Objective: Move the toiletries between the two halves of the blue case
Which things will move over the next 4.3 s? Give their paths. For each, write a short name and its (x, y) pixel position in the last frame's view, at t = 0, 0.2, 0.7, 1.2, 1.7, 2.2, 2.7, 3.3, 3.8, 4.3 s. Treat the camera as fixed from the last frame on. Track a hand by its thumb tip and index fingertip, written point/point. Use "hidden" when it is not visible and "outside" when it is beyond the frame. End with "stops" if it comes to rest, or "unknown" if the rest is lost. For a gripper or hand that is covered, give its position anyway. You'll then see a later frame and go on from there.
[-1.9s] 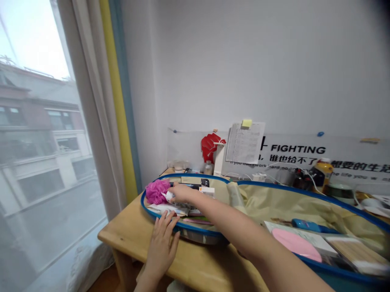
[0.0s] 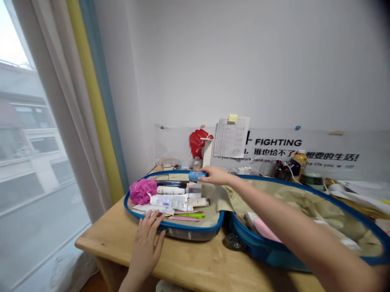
small blue bottle: (197, 176) (168, 187) (163, 191) stops
small brown clip: (262, 210) (262, 210) (262, 210) (262, 210) (259, 207) (221, 176) (206, 187) hidden hidden hidden
round pink sponge in clear wrapper: (264, 229) (264, 229) (264, 229) (264, 229) (264, 229) (264, 229) (264, 229) (264, 229) (280, 223) (193, 186)
right hand: (199, 179)/(198, 174) (168, 188)/(170, 182) (165, 189)/(167, 183) (254, 201)/(254, 198) (256, 214)/(258, 213) (218, 183)/(220, 182) (206, 187)/(204, 183) (278, 230)/(258, 208) (275, 216)/(268, 212) (196, 178)/(197, 177)

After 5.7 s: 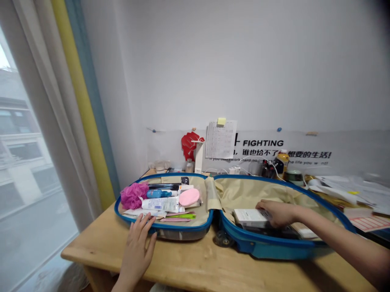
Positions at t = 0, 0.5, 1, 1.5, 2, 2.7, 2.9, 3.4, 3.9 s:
long white box: (255, 217) (197, 170) (158, 181) (161, 183) stops
black cylindrical bottle: (274, 232) (274, 232) (274, 232) (274, 232) (261, 227) (159, 206) (152, 209) stops
right hand: (276, 224)/(257, 213) (208, 176)/(204, 166) (162, 181)/(163, 175) (237, 207)/(229, 200) (278, 235)/(265, 227) (170, 214)/(164, 197) (167, 215)/(157, 200) (285, 211)/(265, 201) unknown

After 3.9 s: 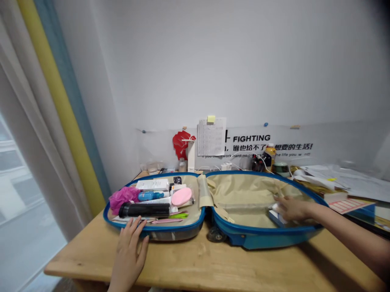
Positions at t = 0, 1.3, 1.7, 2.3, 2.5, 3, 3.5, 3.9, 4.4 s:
white and blue box: (276, 218) (276, 218) (279, 217) (238, 184) (190, 184) (172, 193) stops
left hand: (145, 237)/(145, 220) (145, 237)/(145, 221) (144, 236)/(145, 221) (145, 237)/(146, 221) (144, 237)/(146, 221) (144, 236)/(146, 220) (145, 234)/(146, 224) (143, 227)/(142, 228) (112, 231)/(111, 228)

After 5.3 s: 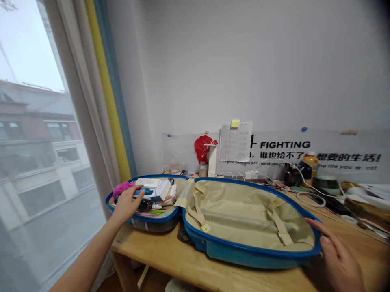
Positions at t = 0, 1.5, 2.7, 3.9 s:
pack of cotton swabs: (171, 191) (171, 191) (171, 191) (180, 178)
white and blue box: (159, 190) (265, 235) (279, 243) (279, 243)
left hand: (143, 190)/(143, 187) (257, 240)/(250, 217) (232, 205)/(233, 198) (186, 192)/(183, 176)
right hand: (320, 233)/(308, 221) (319, 239)/(301, 227) (304, 251)/(287, 233) (304, 251)/(289, 233)

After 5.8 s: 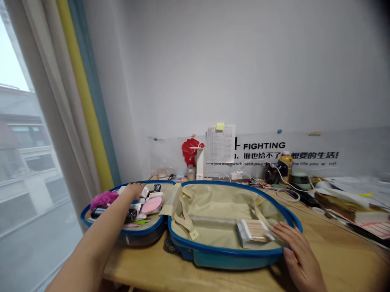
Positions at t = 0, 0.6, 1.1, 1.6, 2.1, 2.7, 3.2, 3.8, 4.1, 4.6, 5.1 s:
long white box: (140, 191) (180, 170) (228, 221) (226, 229) (216, 230) stops
black cylindrical bottle: (128, 216) (128, 216) (128, 216) (128, 216) (128, 216) (122, 210) (214, 202) (225, 238) (222, 240) (234, 241) (234, 241)
left hand: (145, 194)/(145, 188) (178, 176)/(182, 159) (232, 226)/(233, 202) (231, 238)/(233, 219) (165, 200)/(174, 194) (121, 217)/(132, 205) (218, 219)/(217, 191) (224, 252)/(227, 230) (212, 249)/(214, 231) (204, 229)/(205, 221) (159, 209)/(156, 204)

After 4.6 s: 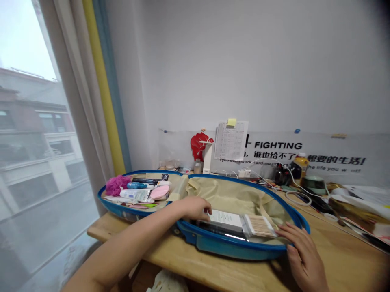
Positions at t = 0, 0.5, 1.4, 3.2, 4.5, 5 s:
white tube: (136, 194) (136, 194) (136, 194) hidden (245, 210) (242, 209)
round pink sponge in clear wrapper: (160, 191) (164, 191) hidden (217, 225) stops
left hand: (207, 219)/(209, 211) (166, 196)/(163, 192) (227, 226)/(226, 226) unknown

